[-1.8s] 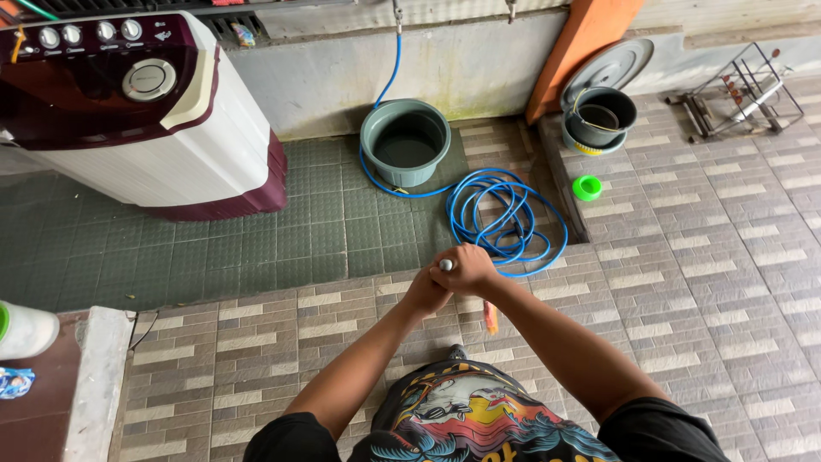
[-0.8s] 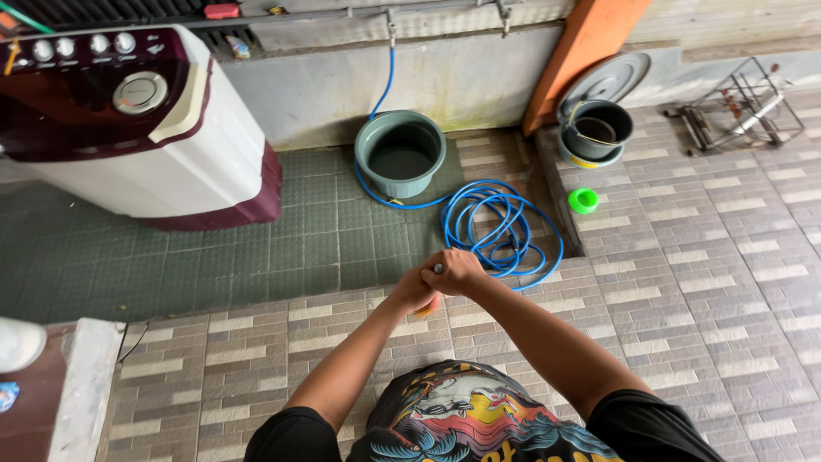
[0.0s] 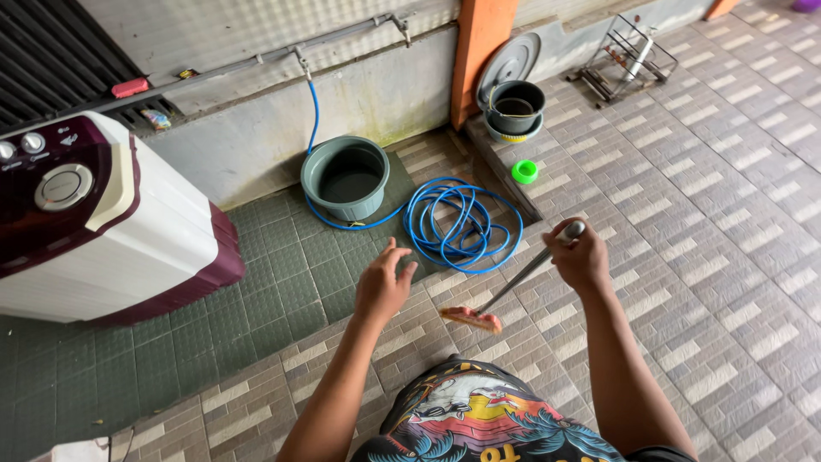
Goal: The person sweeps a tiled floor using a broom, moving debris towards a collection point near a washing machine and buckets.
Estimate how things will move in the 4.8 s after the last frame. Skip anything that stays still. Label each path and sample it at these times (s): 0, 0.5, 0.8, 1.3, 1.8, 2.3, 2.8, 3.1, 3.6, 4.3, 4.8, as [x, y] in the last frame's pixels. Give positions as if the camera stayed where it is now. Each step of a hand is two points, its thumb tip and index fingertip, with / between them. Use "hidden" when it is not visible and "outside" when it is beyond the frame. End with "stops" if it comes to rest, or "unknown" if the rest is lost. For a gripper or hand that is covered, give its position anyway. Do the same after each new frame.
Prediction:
broom with gray handle and orange-red head: [513, 282] [559, 413] outside outside outside outside hidden hidden hidden hidden hidden
left hand: [414, 263]/[406, 250] [400, 339]/[398, 314] [439, 386]/[442, 357] outside outside outside unknown
right hand: [545, 235]/[557, 235] [624, 389]/[641, 386] outside outside outside unknown

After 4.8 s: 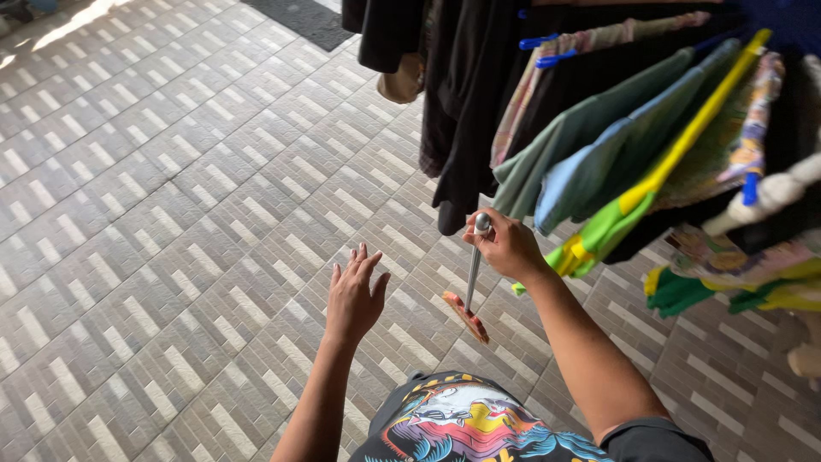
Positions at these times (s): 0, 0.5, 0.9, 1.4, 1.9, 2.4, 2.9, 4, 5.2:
broom with gray handle and orange-red head: [473, 275] [377, 223] [296, 218] [295, 256] [424, 299] [526, 301] [495, 303] [454, 228] [412, 279]
left hand: [386, 274]/[377, 254] [298, 260]/[282, 244] [260, 270]/[237, 266] [309, 294]/[287, 308] [417, 309]/[399, 338] [467, 304]/[465, 308] [442, 286]/[445, 293] [389, 242]/[395, 246] [398, 304]/[405, 308]
right hand: [468, 234]/[472, 222] [351, 191]/[351, 178] [269, 209]/[260, 199] [289, 260]/[276, 260] [408, 320]/[399, 307] [496, 309]/[488, 306] [469, 273]/[460, 272] [401, 236]/[400, 234] [416, 318]/[410, 303]

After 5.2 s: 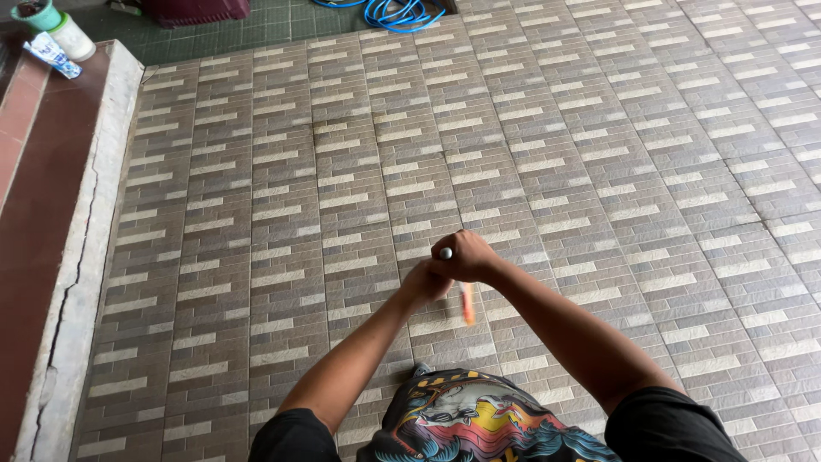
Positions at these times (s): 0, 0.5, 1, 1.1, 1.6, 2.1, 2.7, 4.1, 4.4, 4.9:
broom with gray handle and orange-red head: [464, 293] [370, 286] [490, 255] [494, 241] [421, 234] [499, 211] [463, 181] [377, 130] [359, 113] [458, 117]
left hand: [453, 269]/[449, 277] [429, 264]/[427, 257] [464, 239]/[464, 239] [464, 226]/[463, 233] [460, 192]/[453, 191] [489, 188]/[487, 193] [458, 158]/[457, 164] [408, 100]/[409, 100] [407, 112]/[406, 110] [431, 97]/[428, 107]
right hand: [428, 261]/[444, 268] [416, 264]/[417, 262] [440, 224]/[449, 228] [444, 214]/[455, 220] [446, 184]/[446, 183] [472, 184]/[473, 185] [458, 143]/[457, 145] [401, 91]/[402, 92] [396, 100]/[399, 104] [412, 86]/[414, 91]

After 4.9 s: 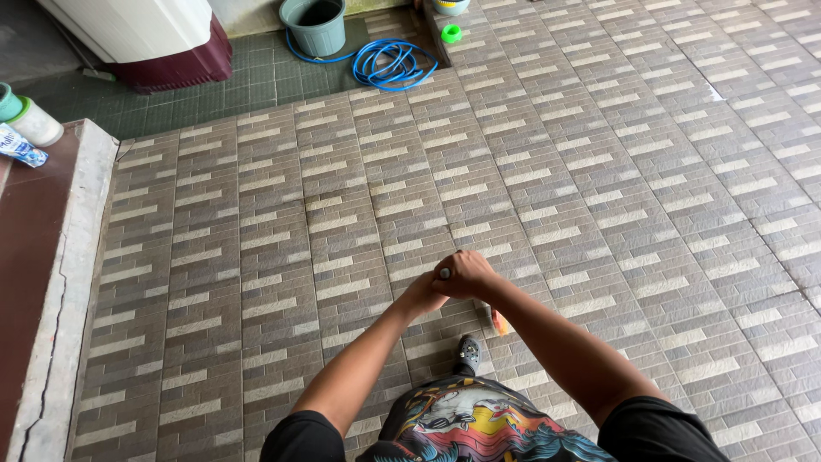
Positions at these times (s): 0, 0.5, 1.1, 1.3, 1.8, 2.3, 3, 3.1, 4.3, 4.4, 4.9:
broom with gray handle and orange-red head: [494, 316] [379, 251] [499, 232] [504, 222] [382, 194] [447, 192] [328, 152] [327, 154] [333, 130] [337, 129] [444, 110]
left hand: [457, 284]/[452, 288] [437, 235]/[438, 225] [468, 213]/[466, 220] [470, 202]/[467, 211] [430, 187]/[431, 175] [433, 176]/[432, 179] [384, 146]/[384, 143] [382, 151]/[382, 148] [384, 119]/[381, 119] [386, 116]/[386, 114] [411, 98]/[410, 103]
right hand: [434, 283]/[436, 282] [434, 230]/[432, 228] [449, 208]/[451, 209] [451, 197]/[460, 200] [426, 179]/[424, 179] [412, 167]/[416, 169] [377, 136]/[379, 140] [372, 138]/[374, 141] [373, 108]/[374, 110] [376, 105]/[375, 107] [393, 81]/[398, 84]

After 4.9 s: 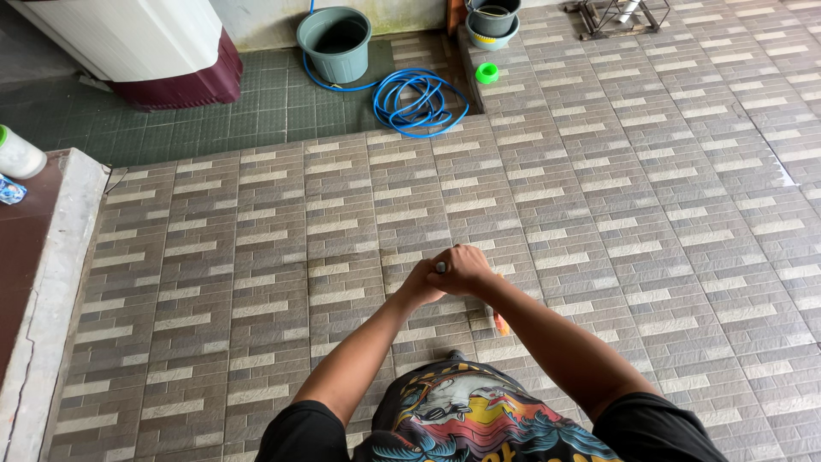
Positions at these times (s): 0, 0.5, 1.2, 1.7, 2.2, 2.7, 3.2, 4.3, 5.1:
broom with gray handle and orange-red head: [498, 317] [393, 266] [489, 272] [384, 226] [439, 220] [383, 188] [359, 183] [329, 135] [407, 92]
left hand: [452, 279]/[449, 280] [454, 254]/[450, 252] [467, 243]/[467, 238] [438, 215]/[434, 215] [434, 195]/[432, 190] [411, 155]/[408, 156] [382, 152]/[387, 147] [378, 124]/[382, 117] [408, 67]/[411, 69]
right hand: [431, 276]/[438, 274] [447, 251]/[445, 249] [450, 244]/[451, 239] [433, 217]/[435, 218] [413, 187]/[414, 186] [397, 151]/[403, 153] [373, 147]/[374, 150] [369, 117]/[370, 121] [397, 62]/[398, 62]

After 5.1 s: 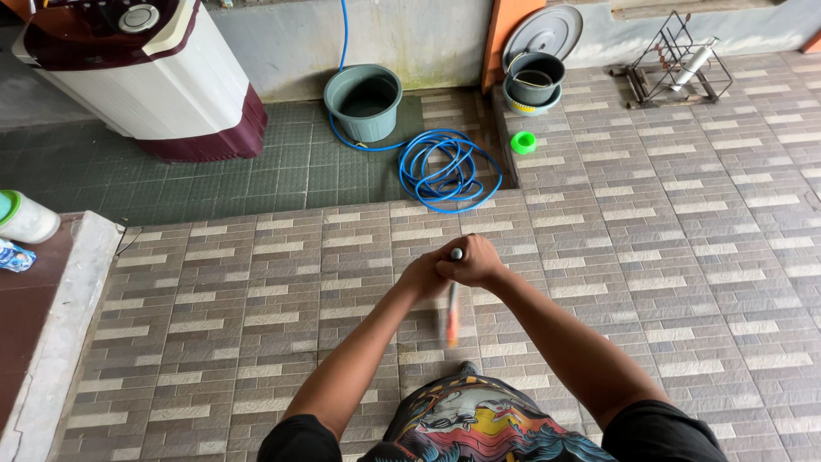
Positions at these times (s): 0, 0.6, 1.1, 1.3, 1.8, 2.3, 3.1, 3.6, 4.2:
broom with gray handle and orange-red head: [453, 302] [436, 305] [478, 267] [469, 218] [406, 245] [441, 205] [390, 160] [524, 138] [526, 129]
left hand: [456, 269]/[459, 263] [466, 267]/[471, 253] [478, 241]/[485, 233] [457, 228]/[461, 223] [433, 212]/[436, 209] [425, 182]/[430, 170] [424, 165]/[428, 161] [488, 159]/[492, 150] [566, 120]/[557, 110]
right hand: [442, 267]/[443, 260] [458, 263]/[457, 259] [466, 240]/[466, 235] [454, 226]/[458, 226] [421, 209]/[423, 207] [406, 174]/[406, 173] [414, 167]/[416, 170] [474, 141]/[477, 142] [563, 104]/[561, 100]

